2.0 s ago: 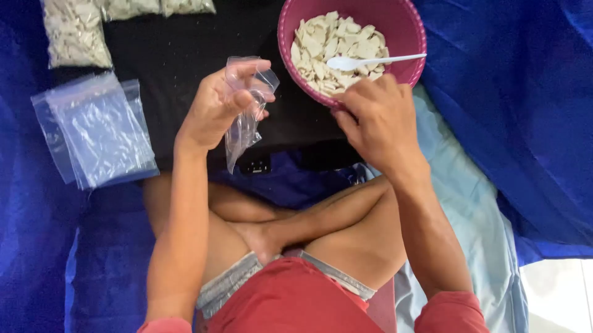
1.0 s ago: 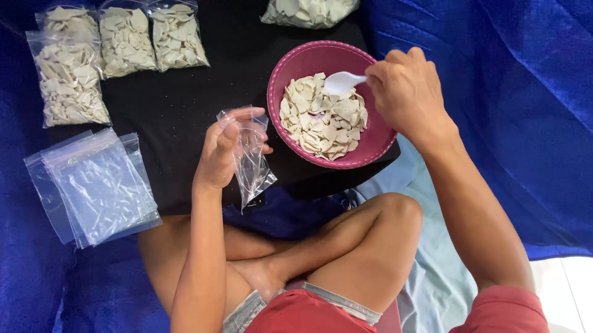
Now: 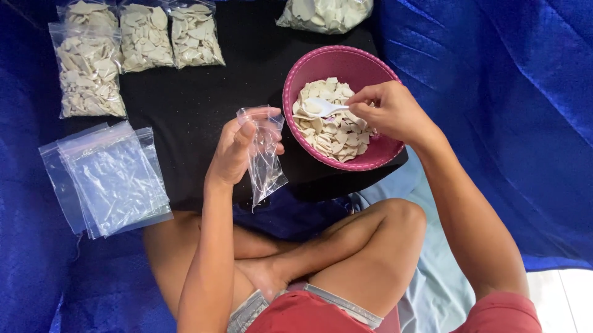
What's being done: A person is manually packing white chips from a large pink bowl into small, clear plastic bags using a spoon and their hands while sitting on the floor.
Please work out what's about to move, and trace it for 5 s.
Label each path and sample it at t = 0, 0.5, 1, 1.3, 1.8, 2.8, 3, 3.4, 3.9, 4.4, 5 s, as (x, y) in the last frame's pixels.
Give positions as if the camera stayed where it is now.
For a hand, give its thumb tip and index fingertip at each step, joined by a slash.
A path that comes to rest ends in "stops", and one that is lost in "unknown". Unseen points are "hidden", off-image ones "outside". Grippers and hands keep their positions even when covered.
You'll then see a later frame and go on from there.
white plastic spoon: (334, 108) (279, 120) (265, 119) (271, 133) (289, 139) (338, 122) (333, 119) (293, 82) (345, 68) (338, 97) (316, 83)
small clear zip bag: (262, 155) (261, 159) (259, 157) (254, 168) (268, 182) (259, 148) stops
left hand: (250, 120)/(275, 111) (247, 120)/(278, 113) (284, 173)/(271, 98) (263, 143)/(276, 111) (265, 148)/(297, 118) (224, 96)/(269, 90) (219, 98)/(271, 92) (214, 102)/(265, 93) (218, 101)/(270, 92) (223, 104)/(267, 94) (223, 106)/(263, 91)
right hand: (358, 112)/(350, 108) (306, 116)/(294, 113) (293, 107)/(282, 100) (304, 125)/(296, 118) (325, 127)/(308, 121) (360, 123)/(353, 119) (358, 117)/(350, 112) (324, 82)/(314, 76) (376, 69)/(368, 68) (359, 103)/(352, 98) (347, 86)/(338, 79)

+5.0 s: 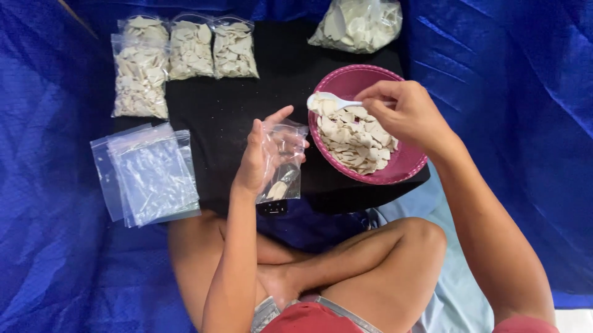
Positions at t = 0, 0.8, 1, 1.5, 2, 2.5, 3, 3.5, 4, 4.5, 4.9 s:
white plastic spoon: (341, 104) (388, 120) (361, 138) (370, 124) (360, 118) (289, 120) (398, 144) (356, 131) (357, 118) (310, 108) (338, 130)
left hand: (253, 120)/(289, 109) (248, 122)/(284, 111) (250, 119)/(286, 110) (247, 119)/(285, 110) (250, 120)/(284, 109) (248, 120)/(282, 108) (249, 123)/(285, 111) (251, 120)/(286, 110) (250, 122)/(284, 110) (247, 124)/(284, 109) (236, 125)/(275, 106)
right hand: (369, 108)/(361, 101) (407, 121)/(408, 119) (369, 141)/(362, 140) (388, 127)/(381, 123) (387, 122)/(377, 118) (324, 120)/(312, 116) (419, 137)/(413, 141) (375, 135)/(369, 133) (385, 122)/(376, 119) (345, 105)/(332, 101) (331, 136)/(322, 111)

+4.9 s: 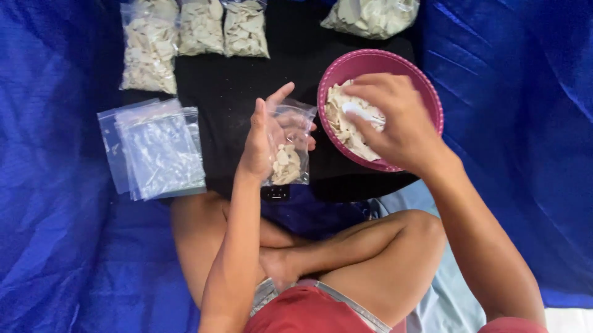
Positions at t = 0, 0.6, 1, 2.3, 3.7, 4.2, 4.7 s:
white plastic spoon: (363, 112) (393, 130) hidden hidden (394, 104) (375, 122) (383, 99)
small clear zip bag: (290, 144) (273, 94) (290, 111) (293, 126) (311, 107) stops
left hand: (253, 103)/(292, 86) (241, 125)/(259, 122) (256, 121)/(263, 126) (262, 130)/(253, 115) (336, 124)/(317, 66) (315, 130)/(308, 71) (314, 127)/(303, 63)
right hand: (351, 119)/(344, 93) (293, 101)/(307, 122) (320, 114)/(321, 124) (333, 112)/(329, 127) (412, 120)/(411, 119) (377, 119)/(372, 114) (402, 112)/(394, 106)

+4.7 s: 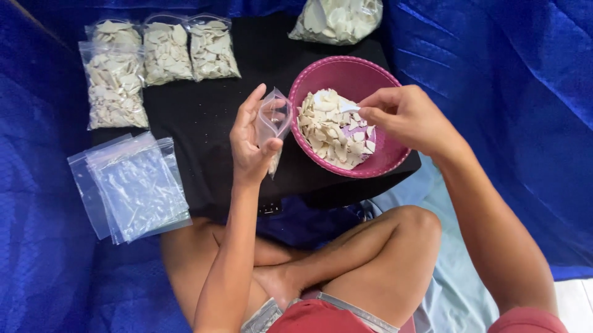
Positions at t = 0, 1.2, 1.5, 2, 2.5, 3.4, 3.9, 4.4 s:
white plastic spoon: (348, 108) (355, 125) (352, 119) (345, 107) (324, 87) (342, 126) stops
small clear zip bag: (274, 126) (279, 122) (276, 122) (277, 121) (280, 121) (256, 123) (263, 133) (285, 122)
left hand: (282, 148)/(264, 86) (310, 139)/(266, 85) (306, 136)/(264, 86) (308, 137)/(264, 84) (308, 137)/(265, 88) (223, 145)/(212, 123) (237, 143)/(212, 129) (252, 159)/(250, 152)
right hand: (369, 119)/(361, 114) (368, 124)/(361, 126) (348, 132)/(340, 130) (367, 116)/(357, 111) (354, 97)/(344, 86) (286, 123)/(283, 121) (300, 137)/(303, 142) (315, 106)/(307, 111)

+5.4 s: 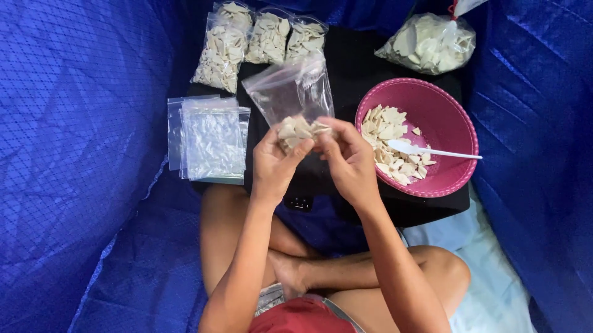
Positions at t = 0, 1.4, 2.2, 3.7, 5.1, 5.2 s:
white plastic spoon: (422, 151) (422, 151) (422, 151) (422, 151) (446, 128) (438, 127)
small clear zip bag: (295, 100) (304, 131) (318, 144) (335, 142) (342, 147) (343, 148)
left hand: (315, 144)/(301, 123) (270, 138)/(258, 126) (292, 123)/(284, 112) (344, 172)/(347, 111) (359, 185)/(356, 114) (360, 185)/(357, 114)
right hand: (321, 136)/(320, 117) (332, 147)/(353, 104) (353, 160)/(358, 142) (413, 178)/(398, 165) (458, 142)/(450, 141) (454, 139)/(446, 139)

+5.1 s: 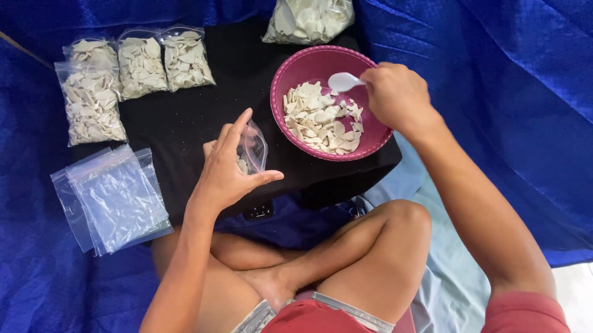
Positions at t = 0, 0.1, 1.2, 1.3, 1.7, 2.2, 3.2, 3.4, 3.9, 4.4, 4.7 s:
white plastic spoon: (354, 81) (348, 83) (334, 109) (323, 115) (271, 135) (316, 109) (323, 107) stops
small clear zip bag: (251, 149) (252, 150) (254, 154) (255, 154) (255, 154) (247, 152) (230, 139) (225, 146) (208, 164) (198, 158) (198, 137)
left hand: (285, 179)/(251, 110) (286, 179)/(252, 109) (284, 184)/(246, 110) (286, 183)/(246, 109) (285, 180)/(244, 108) (273, 177)/(231, 112) (231, 186)/(204, 149) (181, 177)/(174, 155) (168, 163)/(173, 156) (176, 167)/(181, 170) (189, 150)/(168, 138)
right hand: (368, 92)/(363, 93) (366, 90)/(360, 92) (349, 114)/(338, 110) (339, 120)/(325, 116) (287, 134)/(287, 140) (297, 126)/(296, 109) (203, 173)/(223, 114) (232, 135)/(219, 120) (235, 150)/(237, 123) (231, 145)/(225, 144) (226, 107)/(224, 111)

